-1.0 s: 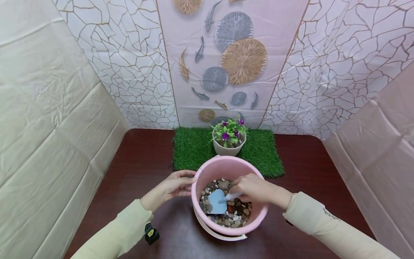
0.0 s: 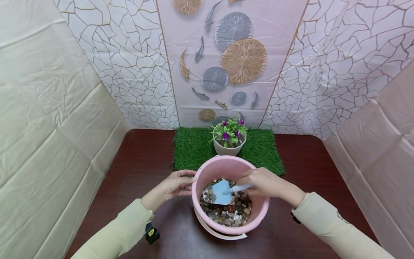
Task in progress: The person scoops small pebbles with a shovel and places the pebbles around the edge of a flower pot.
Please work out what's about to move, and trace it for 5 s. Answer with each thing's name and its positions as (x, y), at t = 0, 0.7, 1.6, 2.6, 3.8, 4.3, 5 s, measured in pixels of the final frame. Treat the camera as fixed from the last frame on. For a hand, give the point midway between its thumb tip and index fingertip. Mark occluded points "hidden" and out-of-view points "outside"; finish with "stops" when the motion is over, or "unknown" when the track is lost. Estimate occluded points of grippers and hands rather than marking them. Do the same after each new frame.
light blue shovel: (226, 192) (229, 186) (234, 179) (243, 169) (258, 155) (262, 152) (261, 149)
scoop of small pebbles: (209, 196) (211, 189) (217, 181) (225, 169) (241, 152) (245, 148) (246, 145)
right hand: (246, 187) (252, 184) (259, 177) (265, 168) (280, 156) (282, 153) (279, 150)

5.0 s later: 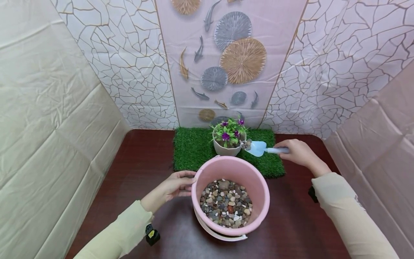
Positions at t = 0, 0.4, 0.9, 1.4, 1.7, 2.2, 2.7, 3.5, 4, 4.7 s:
light blue shovel: (261, 149) (259, 147) (257, 142) (255, 140) (255, 138) (254, 134) (256, 138) (256, 147) (246, 152) (236, 175)
right hand: (280, 150) (277, 148) (273, 144) (271, 140) (271, 139) (271, 135) (275, 140) (280, 149) (273, 153) (260, 173)

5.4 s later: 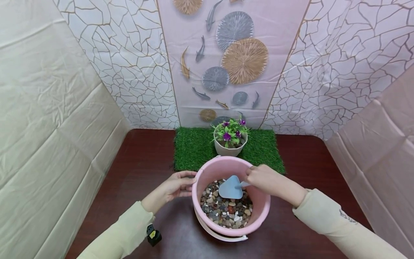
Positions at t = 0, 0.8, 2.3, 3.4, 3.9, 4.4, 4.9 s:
light blue shovel: (233, 188) (226, 190) (219, 199) (225, 198) (220, 199) stops
right hand: (253, 182) (243, 184) (241, 193) (245, 193) (241, 195) (239, 193) (241, 189)

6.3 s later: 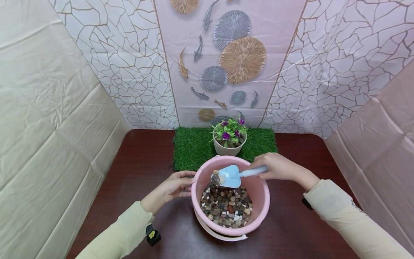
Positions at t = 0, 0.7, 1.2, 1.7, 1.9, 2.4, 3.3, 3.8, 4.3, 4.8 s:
light blue shovel: (234, 176) (243, 165) (251, 158) (259, 154) (261, 152) (261, 149) (256, 144) (253, 139) (251, 135) (249, 134)
scoop of small pebbles: (217, 178) (225, 166) (234, 156) (241, 151) (244, 148) (245, 144) (242, 141) (241, 139) hidden hidden
right hand: (255, 172) (265, 163) (274, 158) (281, 155) (282, 153) (281, 151) (273, 147) (269, 141) (264, 137) (262, 135)

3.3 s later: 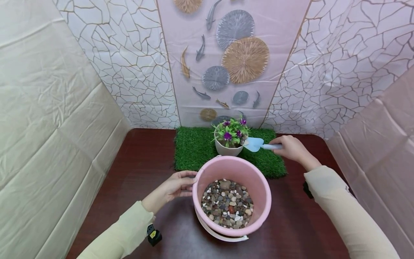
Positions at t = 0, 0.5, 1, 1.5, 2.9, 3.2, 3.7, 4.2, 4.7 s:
light blue shovel: (257, 145) (255, 139) (253, 135) (250, 134) (252, 133) (254, 133) (260, 133) (268, 138) (258, 146)
right hand: (275, 147) (270, 141) (266, 137) (263, 135) (268, 133) (271, 134) (280, 135) (290, 141) (283, 150)

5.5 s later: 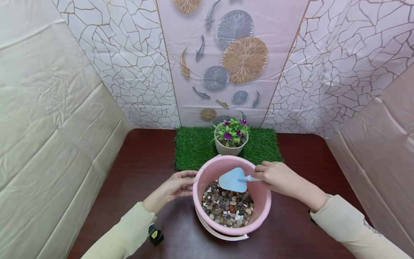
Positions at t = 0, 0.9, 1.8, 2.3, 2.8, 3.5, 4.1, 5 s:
light blue shovel: (237, 180) (244, 190) (226, 193) (221, 195) (221, 196) (223, 196) (221, 201) (220, 199)
right hand: (260, 177) (259, 180) (244, 189) (240, 193) (242, 193) (243, 191) (241, 196) (239, 195)

